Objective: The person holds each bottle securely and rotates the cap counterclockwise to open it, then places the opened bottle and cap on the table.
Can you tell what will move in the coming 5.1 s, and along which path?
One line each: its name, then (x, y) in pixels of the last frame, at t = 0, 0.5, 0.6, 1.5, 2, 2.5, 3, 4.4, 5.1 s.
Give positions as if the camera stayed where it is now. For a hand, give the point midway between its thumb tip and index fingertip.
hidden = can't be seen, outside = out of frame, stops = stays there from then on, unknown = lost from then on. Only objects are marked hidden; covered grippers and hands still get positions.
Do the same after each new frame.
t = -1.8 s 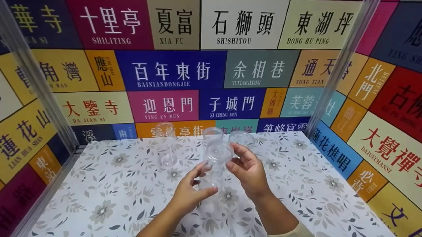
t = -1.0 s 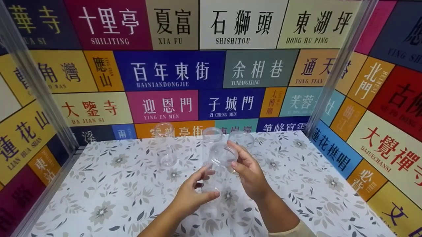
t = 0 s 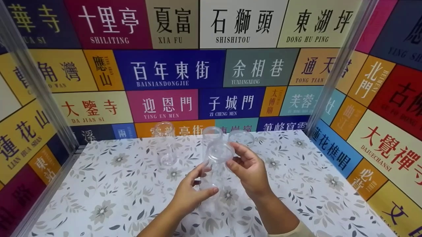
clear plastic bottle: (212, 174) (214, 176) (215, 176) (212, 173) (215, 176) (216, 176) (215, 174) (193, 158) (190, 154)
clear round bottle cap: (220, 151) (224, 154) (225, 154) (219, 149) (226, 154) (229, 155) (235, 153) (267, 138) (278, 135)
left hand: (217, 170) (219, 172) (220, 173) (217, 169) (220, 173) (221, 175) (220, 175) (196, 153) (192, 151)
right hand: (233, 149) (232, 149) (233, 149) (234, 150) (231, 150) (232, 150) (238, 147) (271, 130) (283, 129)

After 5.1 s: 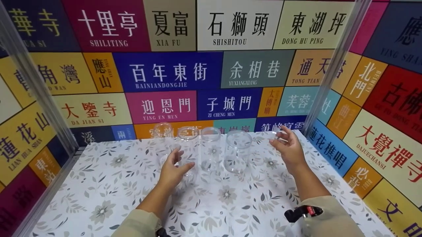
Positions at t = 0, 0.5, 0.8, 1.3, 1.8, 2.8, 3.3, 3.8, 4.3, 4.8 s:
clear round bottle cap: (275, 135) (280, 138) (281, 141) (280, 147) (276, 154) (275, 158) stops
left hand: (191, 151) (191, 151) (191, 150) (191, 150) (191, 151) (189, 149) (188, 150) (192, 152) (201, 154) (206, 154)
right hand: (280, 129) (284, 134) (284, 137) (283, 143) (279, 150) (281, 156) (281, 154) (280, 145) (277, 142) (269, 140)

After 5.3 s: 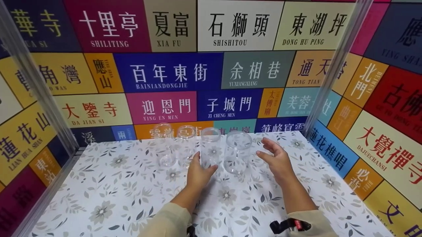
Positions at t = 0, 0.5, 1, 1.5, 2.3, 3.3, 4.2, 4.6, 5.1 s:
clear plastic bottle: (210, 152) (211, 151) (211, 152) (211, 150) (214, 155) (222, 167) (223, 167) stops
frosted clear bottle cap: (210, 134) (210, 134) (210, 134) (212, 131) (218, 133) (234, 145) (236, 146) stops
left hand: (212, 155) (212, 153) (213, 155) (213, 155) (216, 160) (224, 168) (227, 171) stops
right hand: (264, 142) (260, 141) (258, 142) (255, 142) (248, 139) (244, 144) stops

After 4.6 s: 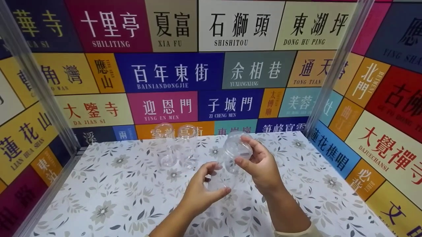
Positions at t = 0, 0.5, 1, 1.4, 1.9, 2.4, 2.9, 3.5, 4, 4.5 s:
right hand: (243, 145) (245, 143) (249, 141) (244, 145) (246, 143) (251, 139) (245, 143) (246, 142) (250, 141) (245, 144)

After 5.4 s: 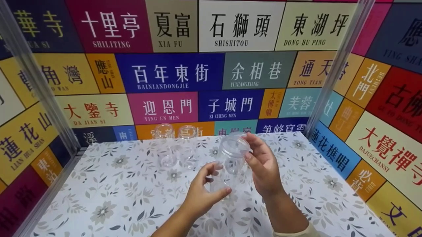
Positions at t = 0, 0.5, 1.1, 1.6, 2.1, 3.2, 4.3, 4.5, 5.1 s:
right hand: (251, 141) (247, 145) (249, 143) (252, 141) (248, 145) (250, 142) (242, 144) (243, 144) (248, 142)

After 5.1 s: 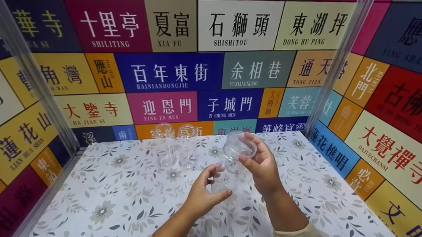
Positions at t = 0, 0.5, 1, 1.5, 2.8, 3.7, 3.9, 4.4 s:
clear plastic bottle: (226, 170) (216, 160) (212, 152) (212, 149) stops
frosted clear bottle cap: (242, 145) (259, 142) (270, 138) (279, 137) (295, 148) (292, 158) stops
left hand: (230, 174) (219, 163) (216, 152) (216, 151) (215, 152) (213, 150) stops
right hand: (247, 141) (260, 137) (273, 133) (284, 132) (296, 145) (296, 155) (296, 155) (297, 143)

